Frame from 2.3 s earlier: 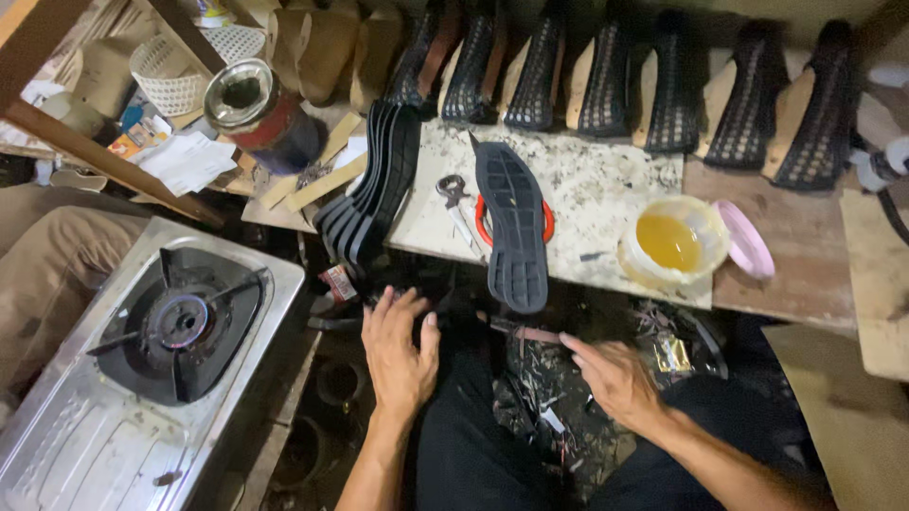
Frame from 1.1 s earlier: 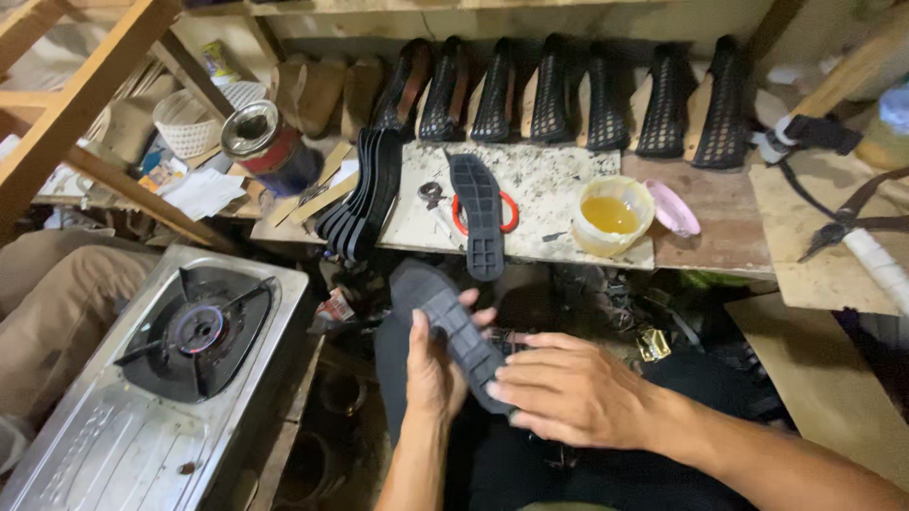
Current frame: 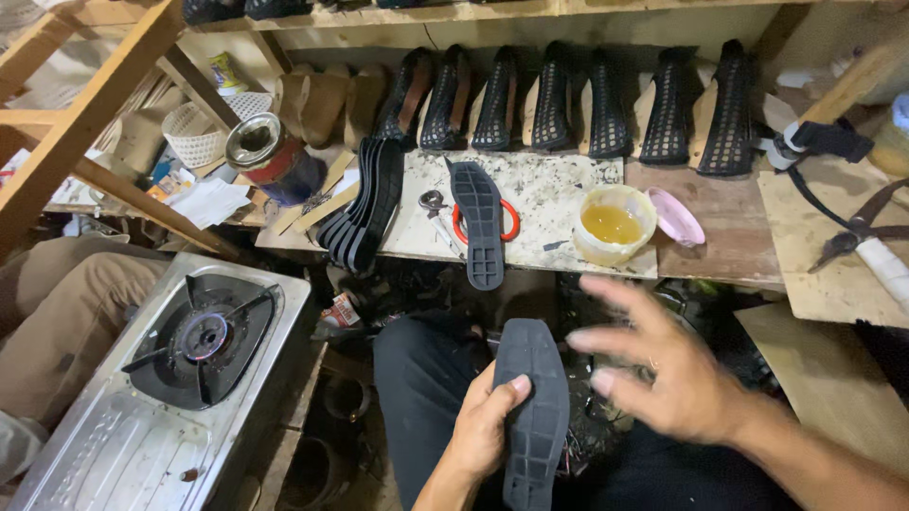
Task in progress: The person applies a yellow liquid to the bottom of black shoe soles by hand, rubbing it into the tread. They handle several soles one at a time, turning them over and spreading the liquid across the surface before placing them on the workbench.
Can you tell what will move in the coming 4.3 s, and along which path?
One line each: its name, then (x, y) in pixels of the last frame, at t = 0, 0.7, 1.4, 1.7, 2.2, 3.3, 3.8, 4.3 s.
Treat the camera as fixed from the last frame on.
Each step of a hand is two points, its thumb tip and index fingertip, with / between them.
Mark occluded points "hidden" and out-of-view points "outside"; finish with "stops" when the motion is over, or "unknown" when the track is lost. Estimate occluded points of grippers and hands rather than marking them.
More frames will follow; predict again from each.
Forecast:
black rubber shoe sole: (534, 419) (544, 428) (544, 405) (527, 393) (519, 369) (523, 410) (564, 399) (528, 394)
left hand: (521, 381)/(541, 359) (532, 391)/(550, 373) (541, 423)/(555, 381) (530, 411)/(543, 373) (525, 401)/(534, 354) (501, 417)/(532, 402) (535, 436)/(555, 381) (527, 410)/(529, 351)
right hand: (613, 374)/(589, 346) (600, 412)/(565, 401) (599, 418)/(557, 391) (593, 423)/(554, 408) (590, 415)/(561, 420) (621, 367)/(616, 283) (576, 341)/(558, 269) (585, 271)/(592, 222)

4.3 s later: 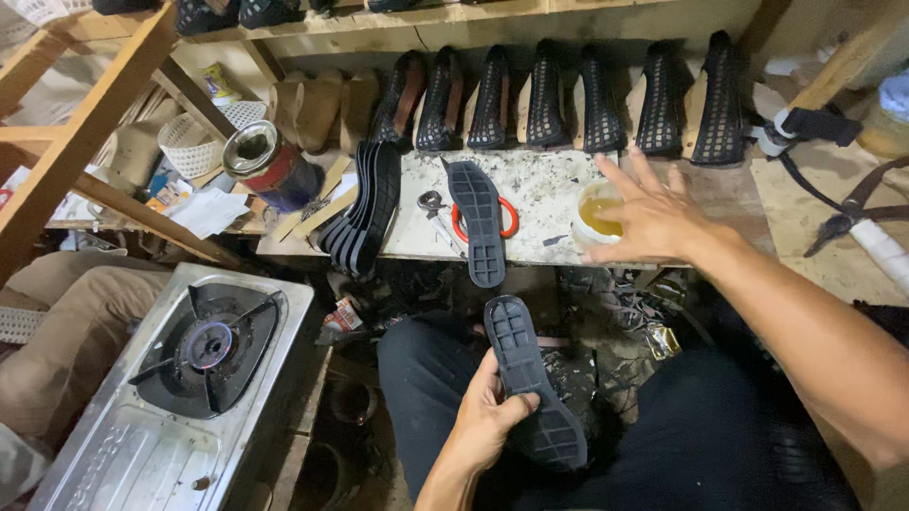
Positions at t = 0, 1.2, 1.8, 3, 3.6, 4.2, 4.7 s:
black rubber shoe sole: (533, 386) (565, 401) (556, 371) (538, 358) (503, 338) (510, 331) (521, 399)
left hand: (533, 401)/(532, 344) (560, 415)/(571, 350) (559, 416)/(556, 345) (535, 390)/(534, 327) (517, 366)/(507, 317) (524, 365)/(508, 314) (496, 403)/(540, 380)
right hand: (583, 263)/(589, 216) (620, 344)/(577, 318) (599, 395)/(580, 359) (608, 384)/(569, 369) (594, 389)/(555, 388) (602, 389)/(565, 393) (609, 381)/(578, 305)

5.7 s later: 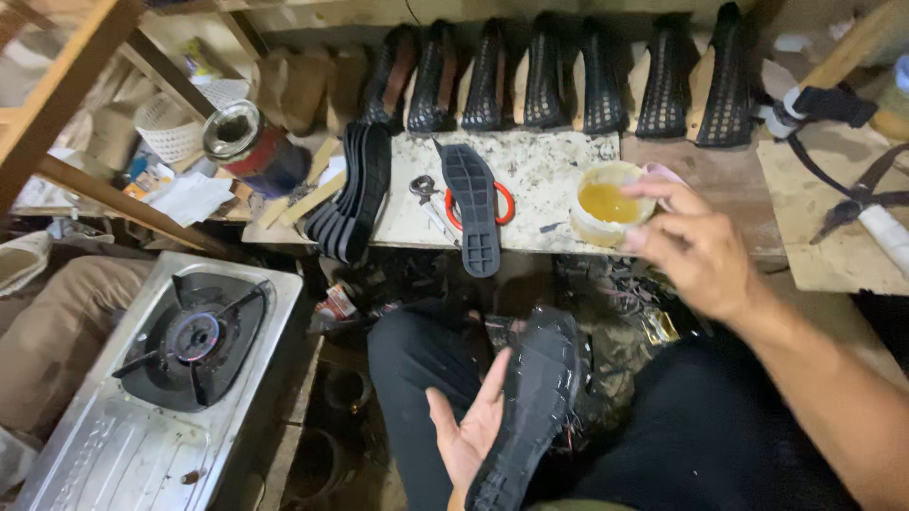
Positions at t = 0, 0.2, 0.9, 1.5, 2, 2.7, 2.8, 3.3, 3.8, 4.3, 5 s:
black rubber shoe sole: (530, 407) (516, 403) (535, 408) (509, 374) (497, 356) (498, 341) (533, 361) (571, 278) hidden hidden hidden
left hand: (430, 387)/(519, 348) (436, 385)/(517, 342) (436, 374)/(538, 338) (420, 338)/(507, 301) (413, 320)/(486, 277) (420, 337)/(406, 298) (397, 335)/(375, 302) (404, 319)/(376, 289) (396, 316)/(372, 289) (402, 313)/(397, 295) (392, 309)/(385, 286)
right hand: (632, 246)/(632, 260) (610, 353)/(583, 339) (568, 375)/(542, 341) (532, 445)/(509, 411) (521, 466)/(502, 417) (581, 418)/(570, 367) (601, 405)/(588, 362) (560, 266)/(560, 254) (485, 166)/(475, 144) (489, 188)/(480, 168) (528, 310)/(525, 301)

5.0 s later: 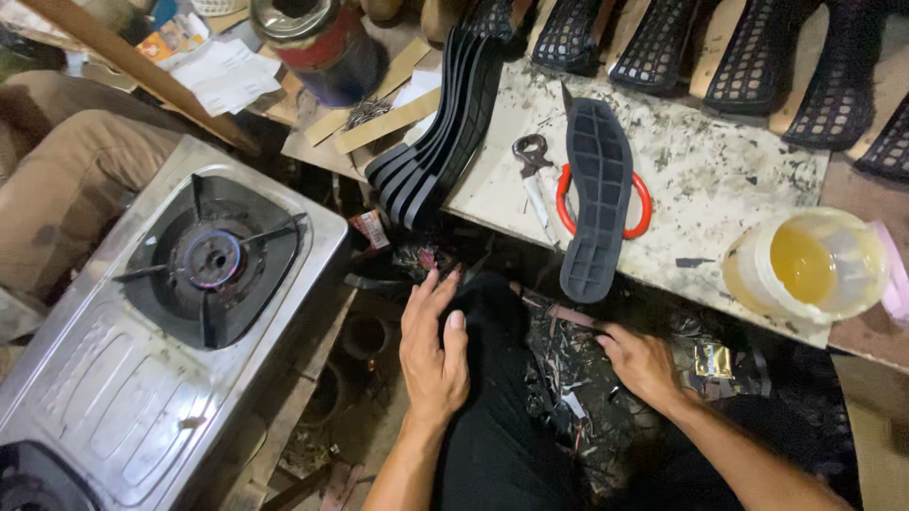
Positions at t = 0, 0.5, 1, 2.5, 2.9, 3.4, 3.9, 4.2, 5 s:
black rubber shoe sole: (598, 197) (598, 197) (557, 329) outside (597, 490) (605, 456) (591, 456) (590, 445) (564, 409)
left hand: (456, 316)/(453, 283) (443, 317)/(437, 285) (477, 354)/(517, 314) (620, 506)/(645, 481) (607, 488)/(629, 455) (616, 507)/(638, 438) (602, 503)/(628, 442) (601, 485)/(624, 433) (575, 445)/(588, 399)
right hand: (597, 332)/(595, 318) (573, 329)/(577, 298) (617, 479)/(609, 468) outside outside outside/(666, 479) outside outside outside

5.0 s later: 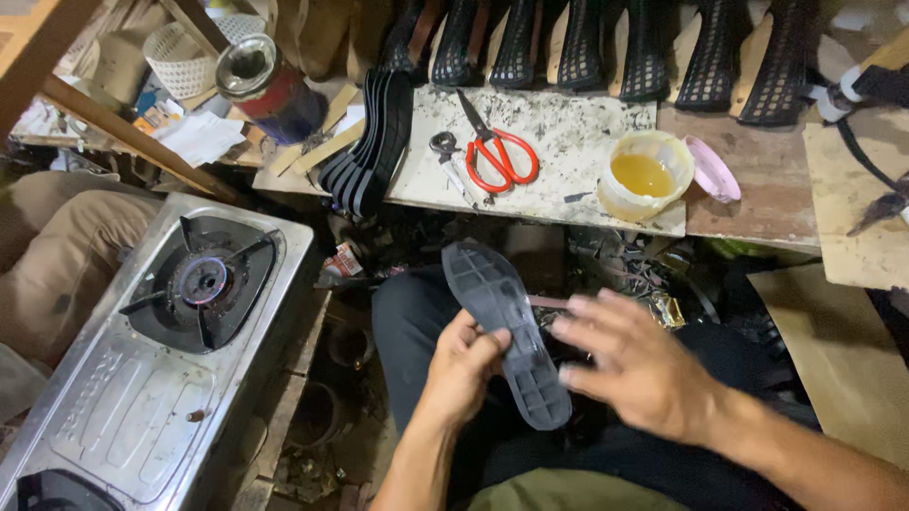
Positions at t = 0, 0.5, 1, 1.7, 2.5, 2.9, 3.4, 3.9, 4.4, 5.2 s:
black rubber shoe sole: (508, 332) (537, 353) (534, 346) (515, 306) (510, 311) (523, 316) (506, 311) (521, 319) (517, 304) (545, 343)
left hand: (512, 343)/(518, 310) (543, 375)/(550, 327) (536, 381)/(549, 322) (526, 331)/(524, 287) (530, 335)/(520, 294) (551, 346)/(534, 298) (531, 345)/(520, 301) (530, 347)/(530, 292) (559, 363)/(538, 304) (555, 359)/(549, 307)
right hand: (601, 367)/(561, 364) (609, 215)/(624, 167) (634, 269)/(631, 261) (602, 375)/(567, 365) (593, 381)/(587, 334) (588, 383)/(604, 319) (606, 396)/(587, 343) (600, 395)/(575, 369) (598, 371)/(607, 309) (607, 240)/(622, 186)

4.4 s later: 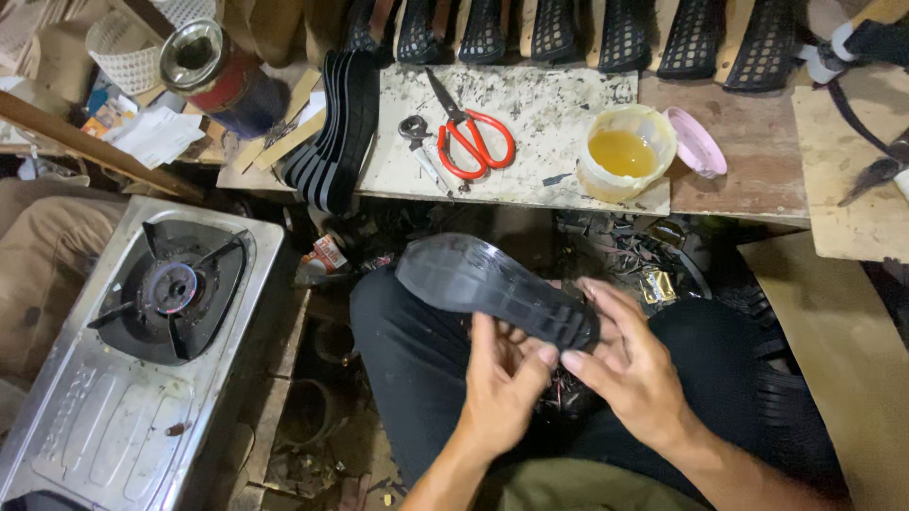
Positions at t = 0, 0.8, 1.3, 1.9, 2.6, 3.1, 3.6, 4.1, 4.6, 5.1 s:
black rubber shoe sole: (497, 292) (529, 330) (518, 338) (552, 357) (546, 348) (518, 322) (527, 345) (521, 345) (545, 360) (515, 320)
left hand: (541, 352)/(518, 292) (539, 347)/(531, 293) (513, 345)/(519, 288) (546, 370)/(558, 303) (547, 354)/(552, 290) (511, 322)/(513, 277) (523, 366)/(527, 312) (519, 377)/(524, 311) (537, 393)/(552, 320) (518, 369)/(532, 291)
right hand: (584, 356)/(591, 291) (588, 219)/(601, 160) (625, 182)/(648, 187) (615, 293)/(578, 271) (598, 318)/(550, 314) (573, 362)/(553, 303) (597, 196)/(616, 147) (623, 242)/(624, 243) (597, 350)/(554, 337) (585, 359)/(550, 364)

